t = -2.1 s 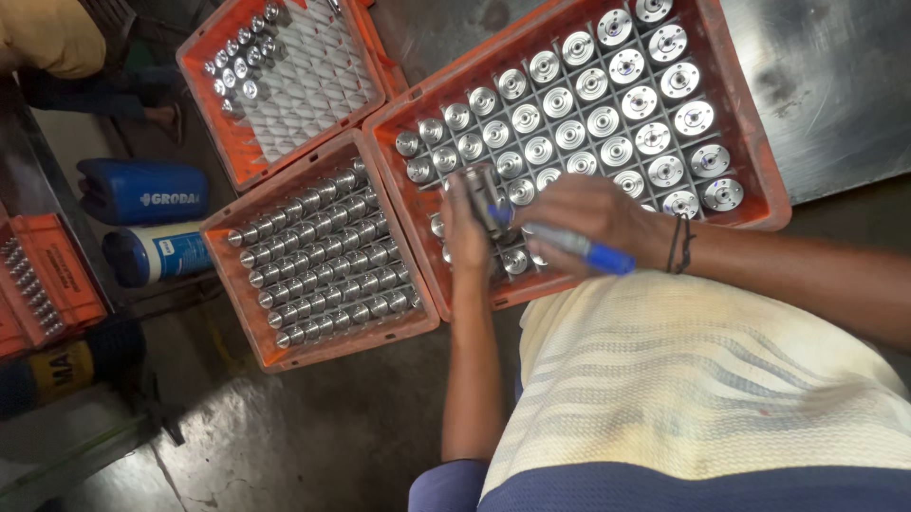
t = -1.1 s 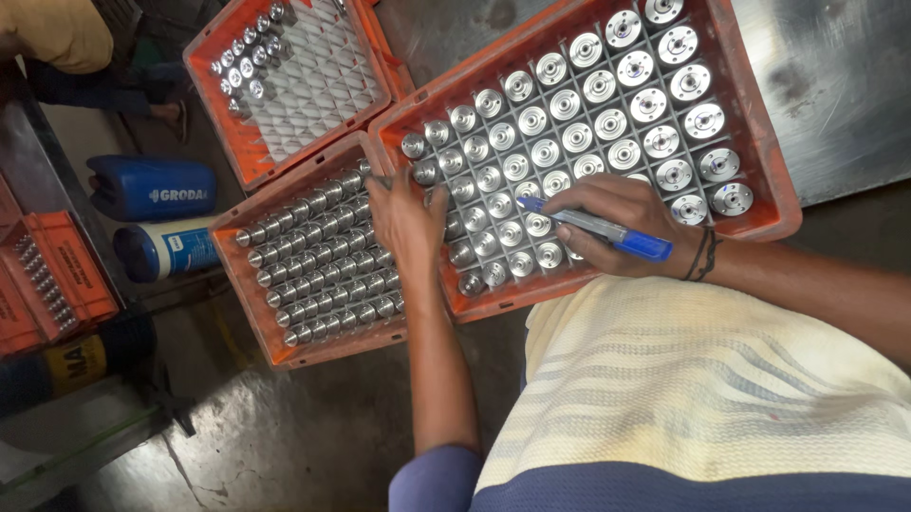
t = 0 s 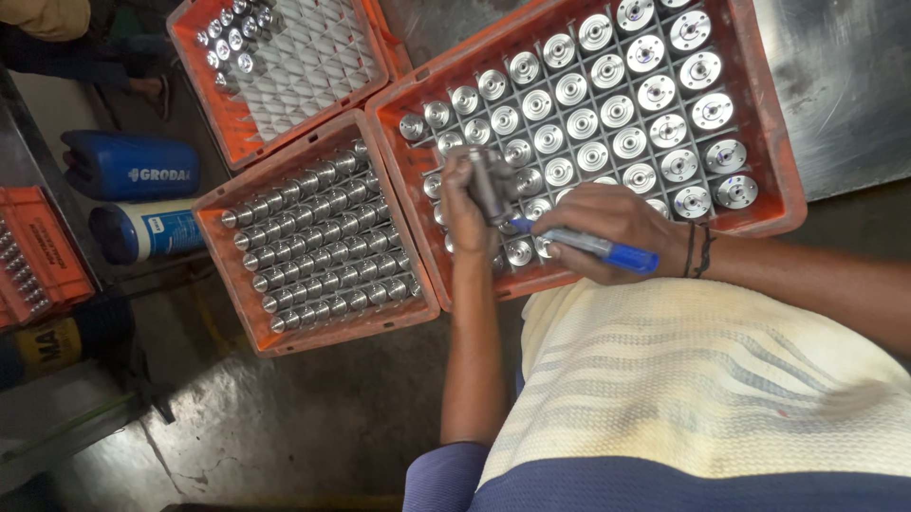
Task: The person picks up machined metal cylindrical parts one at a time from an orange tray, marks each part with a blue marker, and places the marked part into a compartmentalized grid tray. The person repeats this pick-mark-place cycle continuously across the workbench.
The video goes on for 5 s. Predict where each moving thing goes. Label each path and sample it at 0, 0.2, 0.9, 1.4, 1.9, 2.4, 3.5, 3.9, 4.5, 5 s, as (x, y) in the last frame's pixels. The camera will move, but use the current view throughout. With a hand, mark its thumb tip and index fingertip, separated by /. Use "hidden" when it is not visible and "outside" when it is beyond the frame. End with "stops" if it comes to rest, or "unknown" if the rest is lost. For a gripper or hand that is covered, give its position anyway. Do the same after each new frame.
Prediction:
blue marker: (584, 243) (597, 219) (586, 249) (610, 224) (611, 206) (626, 211) (601, 272) (617, 255) (587, 273) (590, 300)
machined metal cylinder: (487, 186) (420, 162) stops
machined metal cylinder: (411, 127) (411, 127) (450, 166) (510, 179) (407, 132) (412, 125) stops
machined metal cylinder: (492, 262) (492, 262) (492, 262) (492, 262) (492, 262) (492, 262) (478, 240) (490, 260) stops
machined metal cylinder: (467, 271) (467, 271) (467, 271) (467, 271) (467, 271) hidden hidden (471, 256) (500, 236) (490, 249)
left hand: (469, 161)/(484, 153) (434, 163)/(393, 139) (415, 143)/(439, 126) (511, 156)/(506, 139) (413, 135)/(405, 121) (516, 270)/(481, 264) (501, 225)/(485, 211) (483, 260)/(463, 247) (473, 211)/(497, 193) (468, 223)/(488, 204)
right hand: (558, 249)/(541, 229) (563, 219)/(552, 203) (562, 240)/(544, 228) (573, 221)/(565, 214) (573, 207)/(564, 186) (588, 214)/(580, 191) (569, 274)/(556, 257) (581, 258)/(570, 237) (554, 275)/(541, 257) (562, 302)/(547, 289)

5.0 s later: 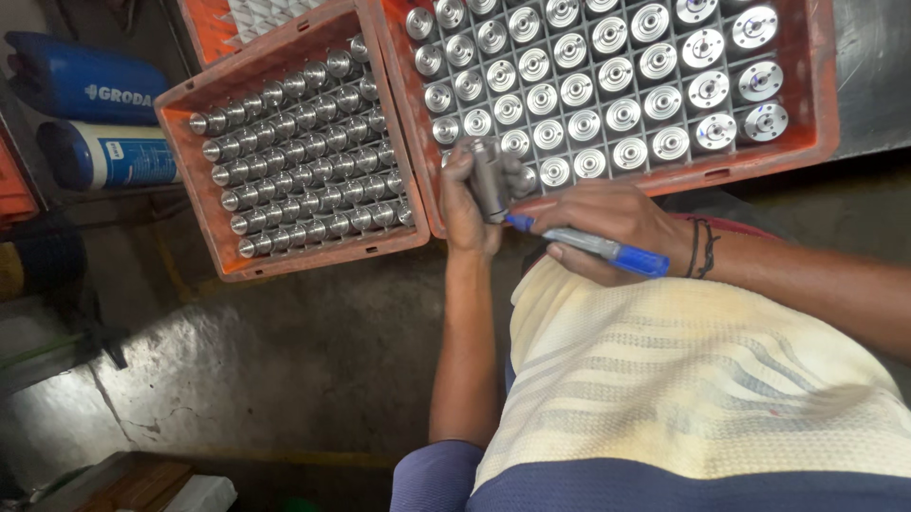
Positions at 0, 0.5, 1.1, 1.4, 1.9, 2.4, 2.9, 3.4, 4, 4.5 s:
blue marker: (588, 243) (697, 171) outside (871, 179) (773, 205) (857, 156) (863, 144) (775, 196) (846, 146) (863, 133)
machined metal cylinder: (488, 181) (456, 195) stops
machined metal cylinder: (716, 131) (686, 138) (661, 145) (681, 121) (662, 129) (669, 143) (676, 144) stops
machined metal cylinder: (709, 90) (709, 90) (709, 90) (709, 90) (709, 90) (709, 90) (666, 106) (668, 100) (648, 120) hidden
machined metal cylinder: (760, 81) (760, 81) (760, 81) (760, 81) (760, 81) (760, 81) (760, 81) (760, 81) (760, 81) (736, 88)
left hand: (465, 156)/(488, 141) (466, 190)/(452, 171) (645, 164)/(608, 150) (624, 129)/(599, 101) (644, 106)/(627, 92) (654, 144)/(635, 134) (645, 137)/(613, 118) (615, 80)/(640, 78) (647, 145)/(617, 112) (693, 130)/(645, 114)
right hand: (558, 245)/(545, 228) (654, 156)/(655, 132) (842, 127)/(836, 105) (813, 174)/(797, 150) (731, 199)/(717, 186) (808, 143)/(789, 125) (807, 137)/(793, 114) (730, 188)/(717, 176) (800, 138)/(785, 114) (810, 126)/(793, 105)

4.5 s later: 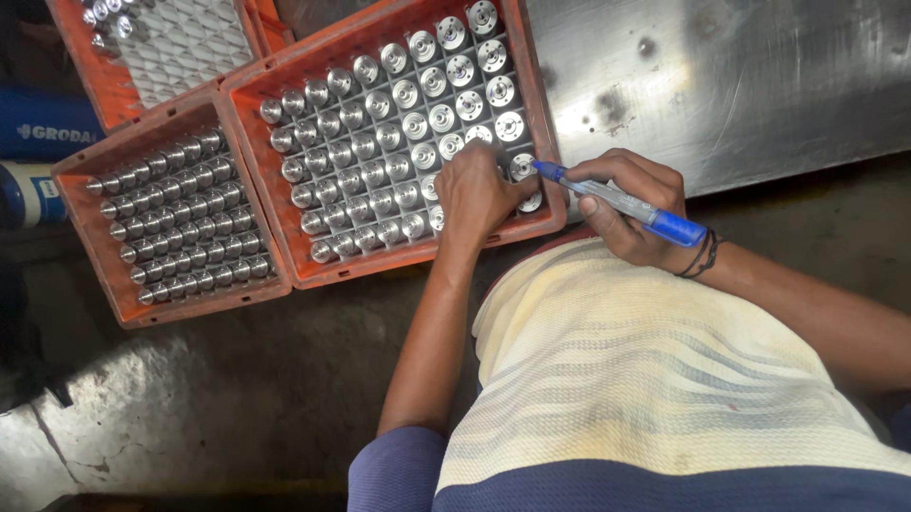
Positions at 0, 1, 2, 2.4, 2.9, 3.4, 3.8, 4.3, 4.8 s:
blue marker: (619, 201) (597, 222) (614, 198) (576, 214) (580, 226) (614, 191) (581, 200) (582, 225) (605, 190)
machined metal cylinder: (522, 166) (499, 169) (522, 165) stops
machined metal cylinder: (478, 137) hidden (474, 142) (489, 162) (482, 161) hidden hidden hidden hidden
machined metal cylinder: (510, 127) (510, 127) (510, 127) (510, 127) (510, 127) (510, 128) (500, 144) (495, 150) (510, 132)
left hand: (538, 184)/(501, 169) (497, 138)/(494, 121) (486, 160)/(454, 139) (465, 123)/(493, 121) (467, 136)/(486, 129) (522, 147)/(491, 120) (476, 113)/(493, 94) (482, 127)/(498, 108) (499, 136)/(487, 107)
right hand: (582, 195)/(575, 177) (566, 215)/(555, 204) (579, 192)/(572, 171) (548, 204)/(538, 190) (547, 224)/(540, 210) (576, 186)/(572, 164) (546, 191)/(541, 178) (553, 223)/(543, 203) (571, 186)/(565, 164)

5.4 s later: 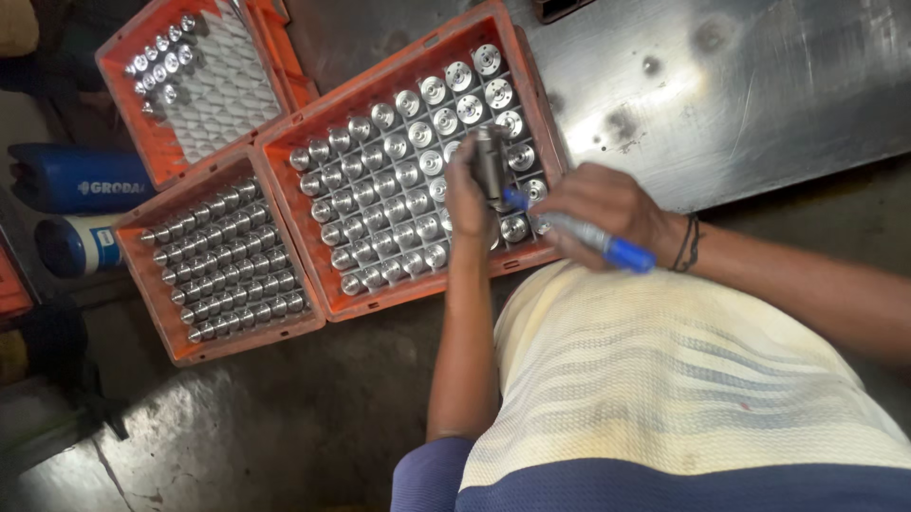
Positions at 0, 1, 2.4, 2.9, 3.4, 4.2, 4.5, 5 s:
blue marker: (579, 230) (605, 201) (594, 219) (609, 193) (575, 226) (596, 195) (595, 194) (586, 183)
machined metal cylinder: (490, 166) hidden hidden hidden (487, 142) hidden hidden hidden
machined metal cylinder: (510, 124) (510, 124) (509, 162) (511, 129) (511, 129) (511, 129) (511, 129) hidden
machined metal cylinder: (468, 110) (468, 110) (468, 110) (468, 110) (453, 130) (467, 124) (468, 119) (471, 110)
machined metal cylinder: (498, 94) (498, 94) (498, 94) (498, 94) (498, 94) (498, 94) (500, 98) (505, 137)
left hand: (461, 138)/(495, 123) (525, 144)/(492, 122) (508, 129)/(510, 114) (497, 139)/(471, 115) (415, 110)/(453, 89) (487, 123)/(464, 102) (517, 110)/(481, 85) (476, 100)/(517, 102)
right hand: (554, 232)/(541, 216) (570, 199)/(565, 180) (563, 215)/(556, 202) (574, 190)/(568, 172) (548, 221)/(539, 206) (563, 192)/(554, 176) (564, 187)/(555, 172) (557, 181)/(550, 164)

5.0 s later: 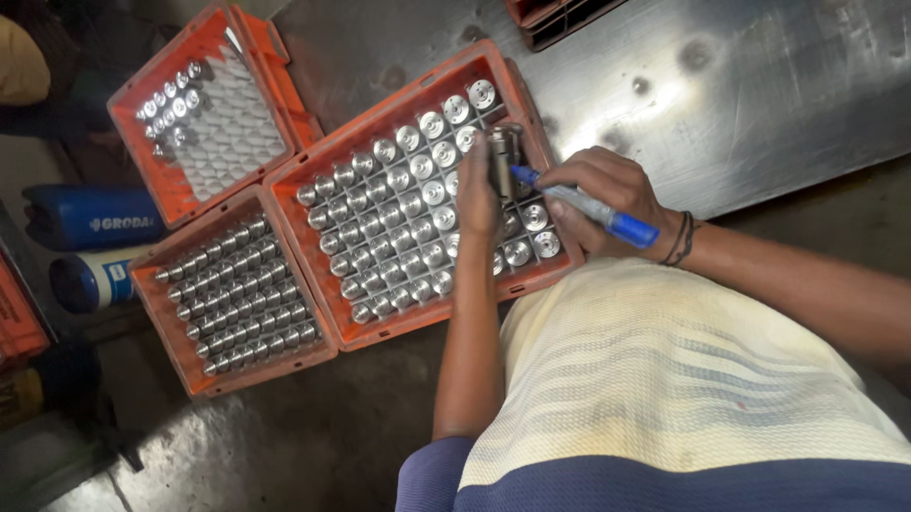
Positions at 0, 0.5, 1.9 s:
blue marker: (584, 203) (588, 224) (575, 208)
machined metal cylinder: (503, 164) (502, 172) (497, 120)
machined metal cylinder: (455, 110) (455, 110) (495, 168)
left hand: (473, 128)/(512, 127) (493, 141)/(505, 126) (476, 134)/(504, 131)
right hand: (555, 203)/(548, 187) (560, 222)/(552, 213) (553, 208)/(544, 185)

